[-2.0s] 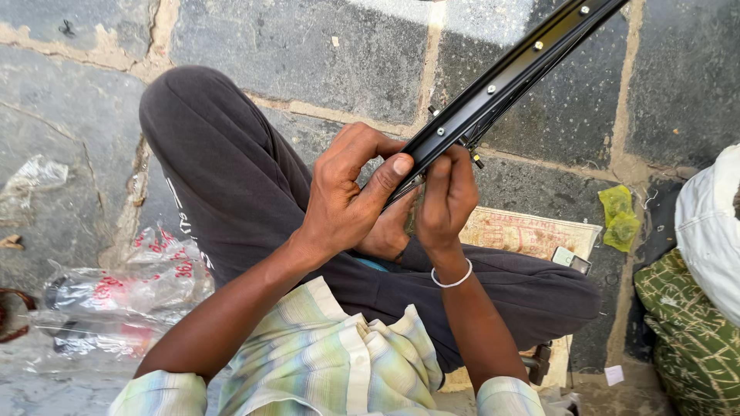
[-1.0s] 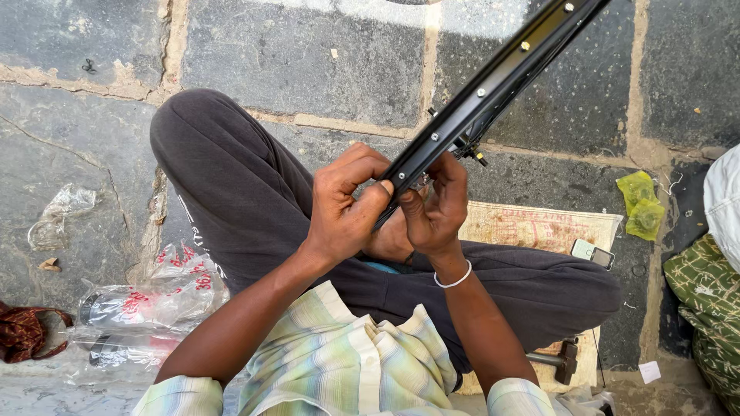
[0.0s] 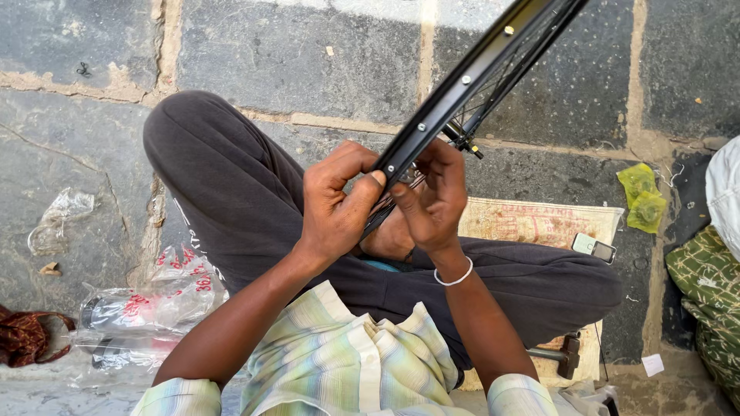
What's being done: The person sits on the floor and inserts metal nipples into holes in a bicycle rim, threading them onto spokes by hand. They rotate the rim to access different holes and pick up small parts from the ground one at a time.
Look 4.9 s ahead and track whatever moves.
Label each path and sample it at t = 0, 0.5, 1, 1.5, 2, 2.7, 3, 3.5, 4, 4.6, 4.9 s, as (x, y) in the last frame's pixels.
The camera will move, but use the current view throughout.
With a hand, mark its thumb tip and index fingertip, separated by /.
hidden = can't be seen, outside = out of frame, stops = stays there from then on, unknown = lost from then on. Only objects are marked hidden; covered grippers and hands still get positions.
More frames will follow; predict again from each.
small metal spoke key: hidden (420, 156) (408, 158) (395, 159) (401, 162) hidden hidden hidden hidden hidden hidden
left hand: (379, 175)/(386, 169) (406, 116)/(387, 146) (367, 162)/(359, 165) (373, 160)/(364, 135) (377, 160)/(375, 142) (388, 161)/(389, 142) (393, 162)/(390, 140) (384, 161)/(377, 137) (383, 179)/(385, 143) (393, 160)/(384, 141) (401, 161)/(393, 139)
right hand: (397, 189)/(426, 147) (422, 166)/(425, 152) (391, 186)/(391, 165) (384, 168)/(404, 153) (377, 173)/(394, 148) (387, 168)/(403, 149) (383, 166)/(409, 147) (390, 173)/(404, 153) (397, 186)/(414, 163) (395, 175)/(411, 150) (392, 167)/(424, 151)

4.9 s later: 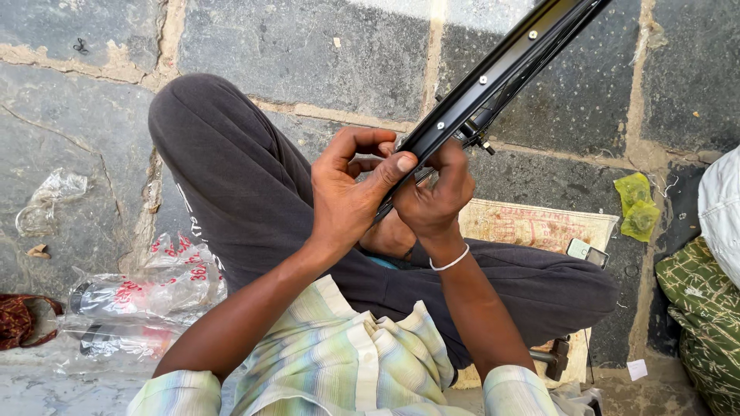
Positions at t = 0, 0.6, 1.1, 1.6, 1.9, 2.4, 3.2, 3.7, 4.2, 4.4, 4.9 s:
black spoked bicycle wheel: (471, 111) (465, 109) (450, 116) (449, 119) (450, 120) (455, 120) (461, 120) (461, 121) (462, 124) (463, 121) (450, 116)
small metal spoke key: hidden hidden hidden (382, 167) (381, 180) (384, 178) (397, 181) (401, 179) (405, 178) (408, 176) (414, 170)
left hand: (406, 158)/(397, 135) (380, 162)/(396, 132) (370, 168)/(353, 190) (361, 163)/(356, 160) (365, 167)/(358, 162) (372, 166)/(369, 162) (381, 167)/(375, 165) (384, 174)/(385, 151) (395, 165)/(400, 154) (391, 167)/(397, 150) (341, 148)/(400, 149)
right hand: (394, 164)/(428, 149) (401, 174)/(419, 158) (388, 193)/(385, 168) (376, 183)/(385, 161) (369, 186)/(390, 158) (383, 187)/(389, 165) (377, 167)/(396, 151) (386, 176)/(395, 151) (390, 180)/(411, 169) (401, 173)/(415, 159) (404, 189)/(435, 165)

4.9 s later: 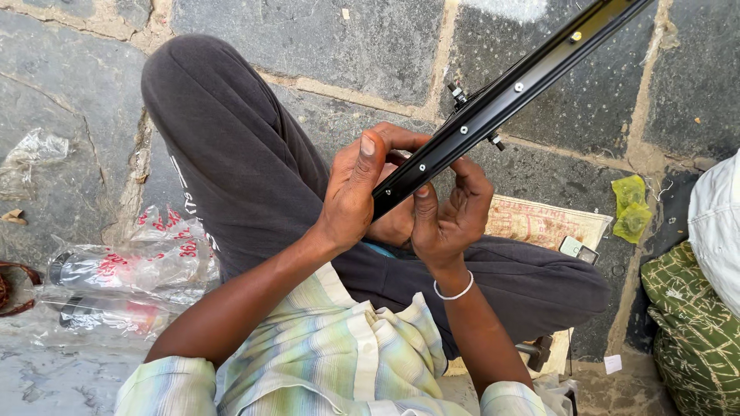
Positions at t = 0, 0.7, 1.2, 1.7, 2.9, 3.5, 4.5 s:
black spoked bicycle wheel: (480, 112) (503, 115) (500, 124) stops
left hand: (367, 138)/(424, 142) (401, 146)/(424, 144) (424, 155)/(399, 167) (419, 154)/(407, 137) (437, 188)/(425, 137) (438, 184)/(425, 131) (442, 189)/(431, 133)
right hand: (421, 184)/(455, 161) (434, 161)/(454, 146) (422, 162)/(431, 137) (410, 177)/(421, 139) (428, 163)/(451, 142) (430, 172)/(453, 156) (422, 173)/(448, 152)

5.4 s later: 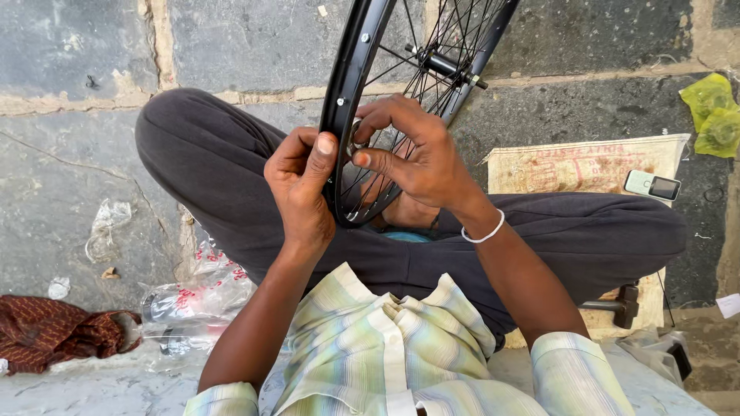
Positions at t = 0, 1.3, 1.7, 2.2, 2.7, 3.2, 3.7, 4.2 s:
black spoked bicycle wheel: (439, 67) (444, 72) (441, 73) (449, 72) (444, 79) (445, 70) (423, 68) (422, 68)
small metal spoke key: (355, 134) (366, 148) (367, 150) (379, 145) hidden hidden hidden hidden
left hand: (327, 134)/(335, 142) (336, 139)/(335, 136) (344, 143)/(343, 138) (347, 149)/(346, 131) (361, 136)/(367, 125) (368, 135)/(368, 123) (325, 141)/(371, 127) (337, 143)/(369, 117)
right hand: (361, 160)/(364, 127) (361, 168)/(353, 132) (362, 168)/(365, 147) (368, 150)/(368, 125) (376, 148)/(385, 139) (376, 145)/(396, 133) (380, 151)/(393, 135) (404, 143)/(414, 110)

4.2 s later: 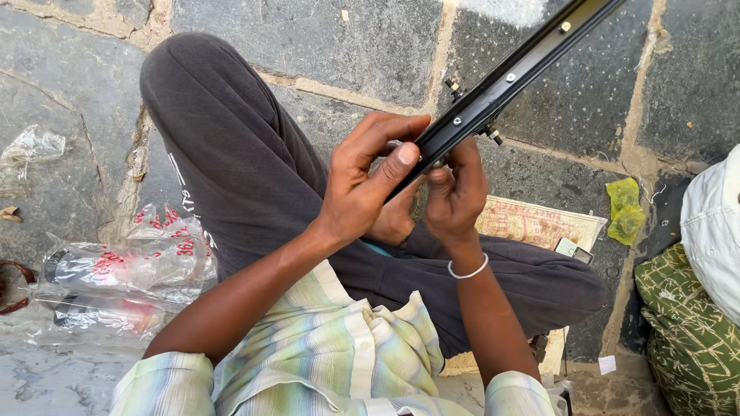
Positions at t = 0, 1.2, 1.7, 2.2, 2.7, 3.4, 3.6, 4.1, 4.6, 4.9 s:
black spoked bicycle wheel: (476, 106) (492, 111) (488, 111) (485, 125) (482, 123) (490, 119) (484, 118) (478, 100) (475, 106) (467, 97)
small metal spoke key: hidden hidden hidden (430, 138) (398, 134) (420, 135) (409, 142) hidden hidden hidden
left hand: (400, 148)/(421, 133) (414, 153)/(410, 150) (409, 153)/(404, 158) (406, 125)/(382, 150) (393, 114)/(384, 109) (399, 121)/(389, 112) (405, 127)/(396, 114) (409, 122)/(395, 113) (420, 125)/(402, 114) (336, 90)/(352, 86)
right hand: (430, 165)/(443, 139) (447, 151)/(443, 138) (428, 156)/(431, 145) (413, 151)/(417, 125) (393, 151)/(403, 120) (410, 152)/(424, 129) (398, 138)/(410, 96) (420, 141)/(427, 123) (406, 132)/(427, 104) (418, 147)/(425, 127)

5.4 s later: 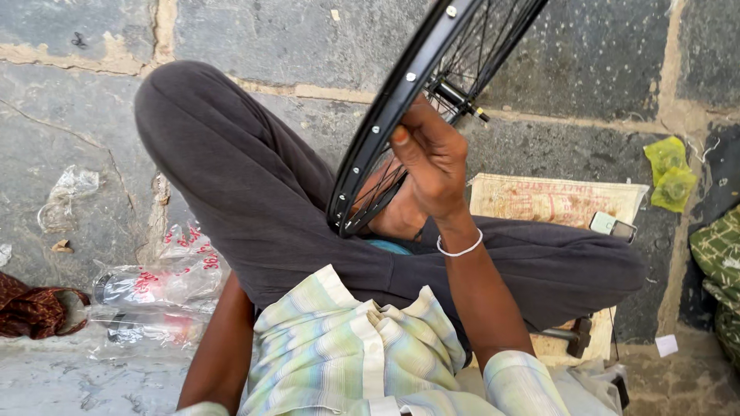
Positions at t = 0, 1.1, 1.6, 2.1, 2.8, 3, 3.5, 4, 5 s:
black spoked bicycle wheel: (446, 95) (440, 68) (452, 86) (486, 73) (491, 71) (495, 75) (492, 83) (497, 84) (486, 86)
round steel spoke wrench: hidden (485, 71) (486, 82) (598, 79) (426, 118) (425, 120) (420, 112) (409, 106) (406, 118)
left hand: (208, 188)/(204, 193) (335, 159)/(341, 125) (326, 187)/(336, 172) (397, 157)/(401, 128) (395, 108)/(394, 89) (393, 104)/(391, 94) (378, 102)/(374, 93) (387, 109)/(376, 93) (388, 111)/(377, 103)
right hand: (398, 135)/(387, 121) (505, 90)/(517, 83) (480, 101)/(480, 80) (618, 77)/(593, 91) (407, 143)/(427, 126) (408, 153)/(420, 127) (405, 135)/(424, 116) (405, 123)/(395, 96) (414, 126)/(400, 101)

